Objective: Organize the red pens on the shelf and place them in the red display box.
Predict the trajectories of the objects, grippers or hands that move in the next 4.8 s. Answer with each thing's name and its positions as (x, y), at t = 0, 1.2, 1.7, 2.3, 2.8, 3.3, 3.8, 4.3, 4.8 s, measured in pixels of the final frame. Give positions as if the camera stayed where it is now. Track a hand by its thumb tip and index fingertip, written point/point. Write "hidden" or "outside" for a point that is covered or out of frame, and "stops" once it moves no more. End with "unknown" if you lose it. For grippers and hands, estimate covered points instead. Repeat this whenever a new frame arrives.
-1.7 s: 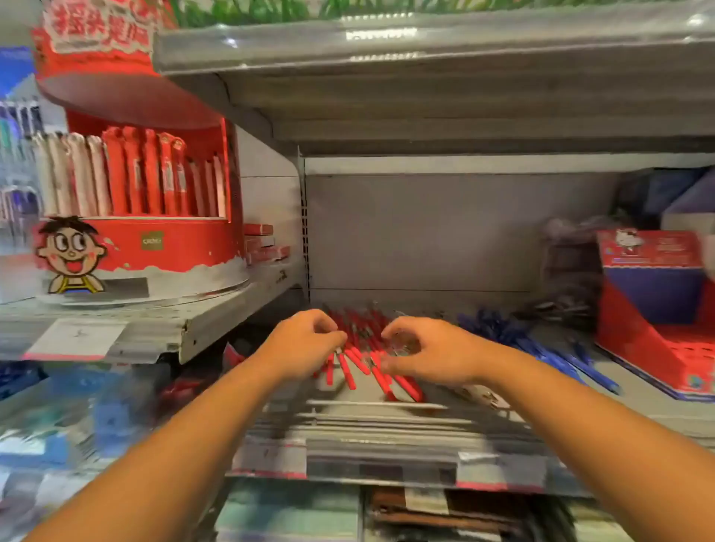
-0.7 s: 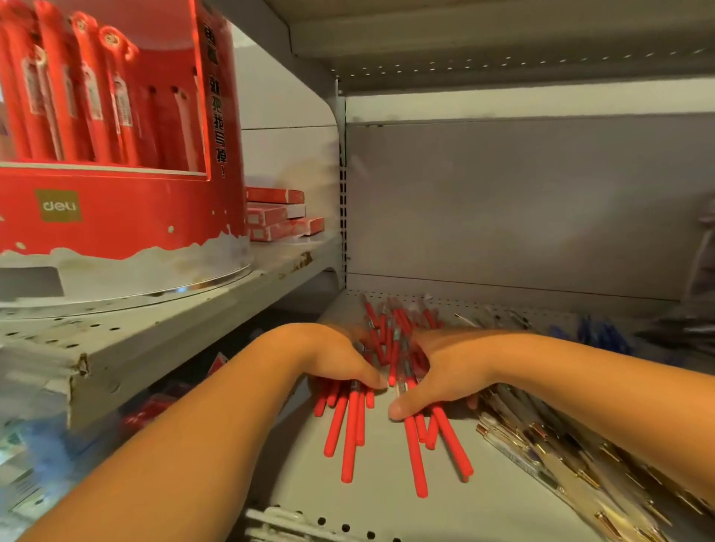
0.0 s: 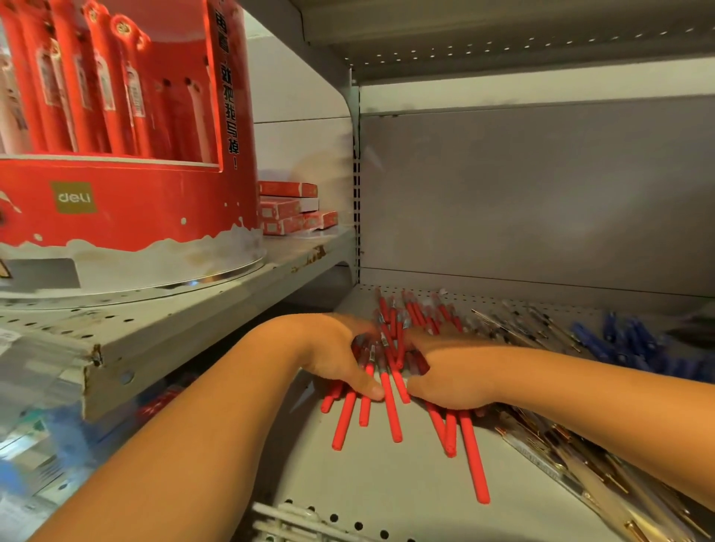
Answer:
bunch of red pens: (389, 382) (394, 388) (391, 388) (398, 398) (392, 400) (387, 391) (395, 411) (413, 379) (417, 396)
small bunch of red pens: hidden hidden (438, 311) (442, 325) (443, 331) (443, 314) (439, 315) hidden hidden
left hand: (386, 391)/(384, 342) (422, 360)/(395, 344) (413, 353)/(379, 332) (443, 372)/(382, 326) (445, 368)/(383, 325) (438, 348)/(395, 328) (473, 350)/(434, 337) (421, 407)/(402, 374) (442, 472)/(426, 378)
right hand: (400, 380)/(405, 360) (475, 369)/(418, 348) (445, 369)/(409, 361) (399, 313)/(418, 317) (413, 318)/(419, 322) (420, 301)/(416, 303) (427, 303)/(421, 302) (404, 330)/(404, 347) (423, 353)/(419, 329)

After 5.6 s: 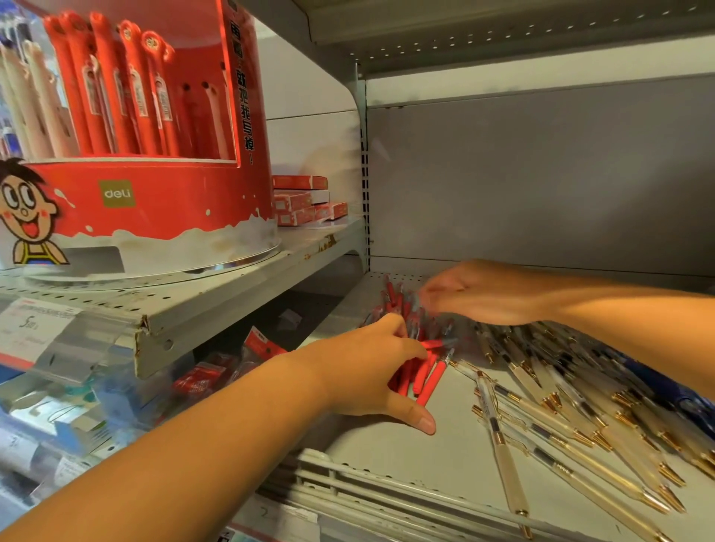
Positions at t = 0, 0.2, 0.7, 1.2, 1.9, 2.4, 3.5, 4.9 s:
bunch of red pens: (418, 367) (417, 364) (402, 370) (411, 362) (414, 359) (420, 350) stops
left hand: (435, 423)/(438, 348) (445, 396)/(425, 360) (391, 332)/(384, 333) (417, 437)/(422, 330) (426, 410)/(424, 326) (438, 392)/(426, 320) (435, 396)/(427, 324) (441, 404)/(420, 319)
right hand: (415, 301)/(410, 308) (436, 342)/(427, 349) (424, 352)/(404, 352) (441, 359)/(413, 319) (411, 301)/(405, 304) (413, 277)/(425, 287) (400, 294)/(406, 299) (397, 307)/(397, 321)

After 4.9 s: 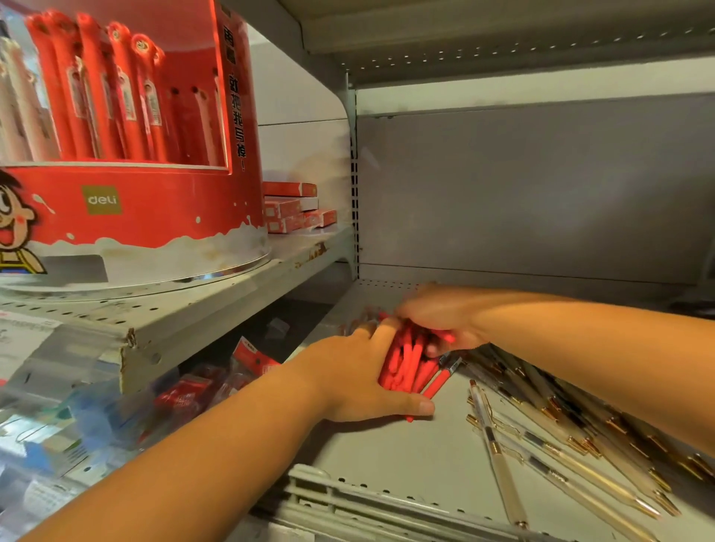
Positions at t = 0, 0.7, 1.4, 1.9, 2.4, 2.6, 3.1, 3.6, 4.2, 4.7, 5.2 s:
bunch of red pens: (411, 360) (416, 374) (414, 377) (417, 372) (423, 371) (422, 371) (422, 372) (420, 369) (410, 359) (406, 371) (399, 369)
red pen: (430, 333) (339, 329) (342, 315) (418, 330) hidden hidden hidden hidden hidden hidden hidden
left hand: (436, 414)/(413, 328) (436, 421)/(427, 337) (439, 427)/(426, 349) (444, 425)/(424, 338) (442, 431)/(432, 341) (438, 434)/(431, 343) (438, 432)/(436, 339) (437, 415)/(437, 343) (431, 391)/(417, 317) (402, 319)/(375, 308) (415, 330)/(368, 320)
right hand: (390, 316)/(390, 330) (426, 320)/(409, 327) (347, 313)/(339, 299) (418, 337)/(420, 328) (462, 365)/(453, 341) (451, 363)/(443, 341) (429, 302)/(409, 297) (407, 297)/(406, 318) (393, 325)/(387, 312) (407, 324)/(394, 304) (431, 365)/(401, 325)

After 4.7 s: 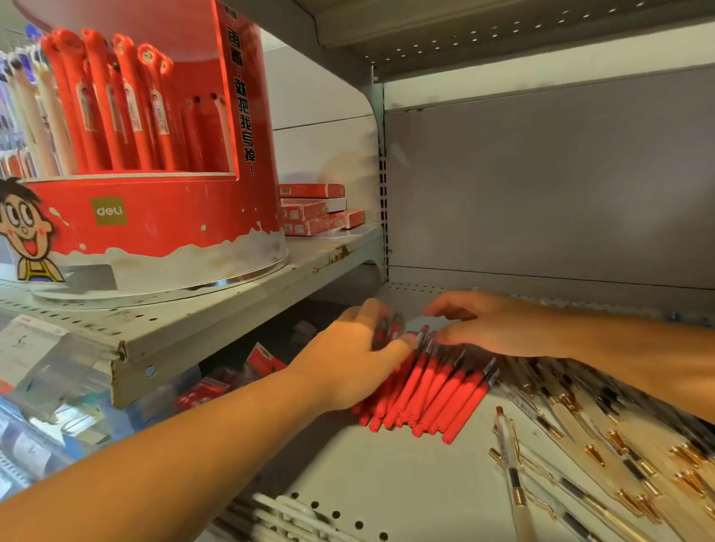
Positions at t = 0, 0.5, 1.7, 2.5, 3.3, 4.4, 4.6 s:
bunch of red pens: (425, 389) (420, 385) (426, 388) (423, 388) (401, 379) (413, 407) (413, 407)
bunch of cream pens with gold tips: (592, 436) (592, 436) (592, 436) (592, 436) (592, 436) (599, 463) (582, 436)
left hand: (419, 333)/(394, 318) (437, 343)/(389, 329) (399, 341)/(377, 322) (437, 352)/(392, 334) (407, 337)/(359, 319) (475, 353)/(461, 363) (476, 362)/(474, 368)
right hand: (428, 336)/(414, 313) (452, 385)/(422, 337) (430, 301)/(416, 304) (446, 325)/(418, 304) (436, 378)/(428, 364) (507, 436)/(514, 422) (492, 353)/(506, 345)

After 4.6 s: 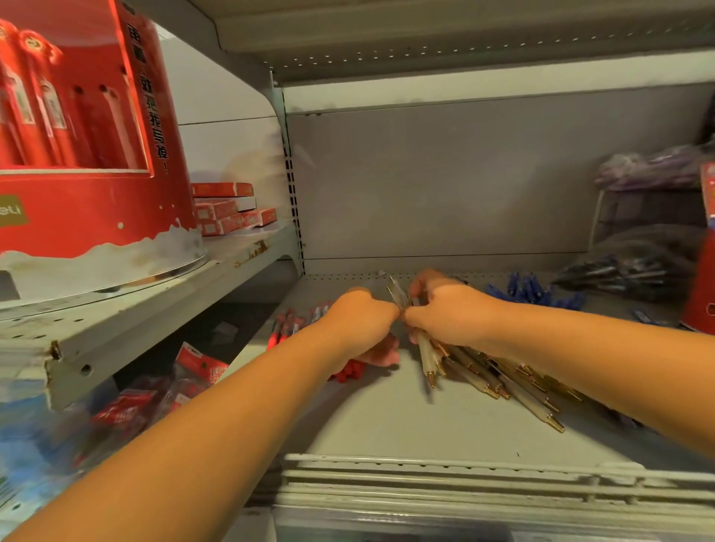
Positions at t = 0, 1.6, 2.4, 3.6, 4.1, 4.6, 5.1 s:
bunch of cream pens with gold tips: (464, 358) (448, 352) (494, 357) (487, 352) (468, 353) (453, 351) (469, 342)
left hand: (389, 322)/(388, 328) (400, 341)/(395, 342) (463, 358)/(444, 333) (409, 327)/(406, 329) (385, 315)/(393, 293) (420, 307)/(405, 310) (426, 307)/(408, 295)
right hand: (400, 312)/(409, 304) (443, 414)/(425, 376) (461, 335)/(480, 323) (453, 331)/(464, 325) (391, 329)/(409, 333) (417, 373)/(402, 339) (437, 279)/(458, 275)

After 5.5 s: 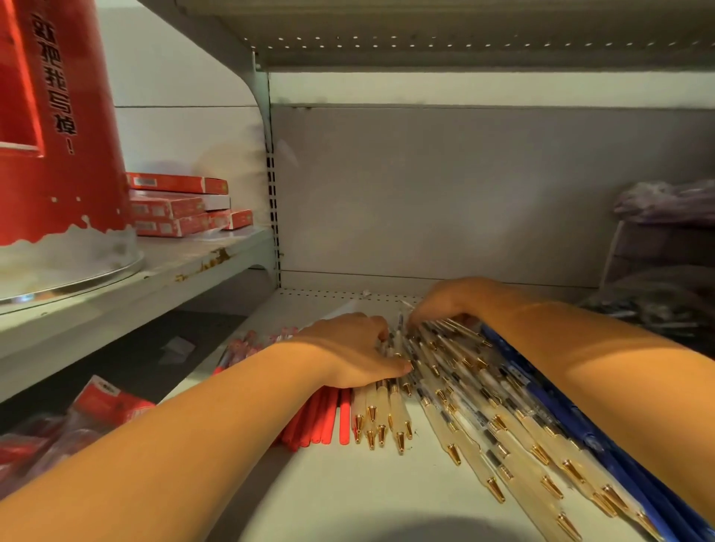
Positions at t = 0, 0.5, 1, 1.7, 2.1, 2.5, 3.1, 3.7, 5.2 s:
bunch of cream pens with gold tips: (458, 397) (445, 399) (453, 409) (461, 411) (455, 421) (446, 423) (421, 412) (411, 405) (439, 411)
small bunch of cream pens with gold tips: (445, 325) (433, 327) (462, 280) (445, 381) (432, 412) (437, 411) (442, 428) hidden hidden
left hand: (415, 362)/(390, 336) (415, 361)/(392, 335) (414, 362)/(390, 336) (433, 390)/(405, 355) (412, 365)/(432, 345) (404, 346)/(418, 337) (416, 328)/(416, 322) (407, 312)/(392, 332) (415, 330)/(415, 331)
right hand: (403, 330)/(422, 333) (412, 335)/(422, 343) (439, 269)/(448, 275) (406, 350)/(404, 354) (414, 373)/(417, 374) (428, 414)/(424, 372) (439, 519)/(414, 381) (421, 451)/(410, 366) (448, 325)/(450, 336)

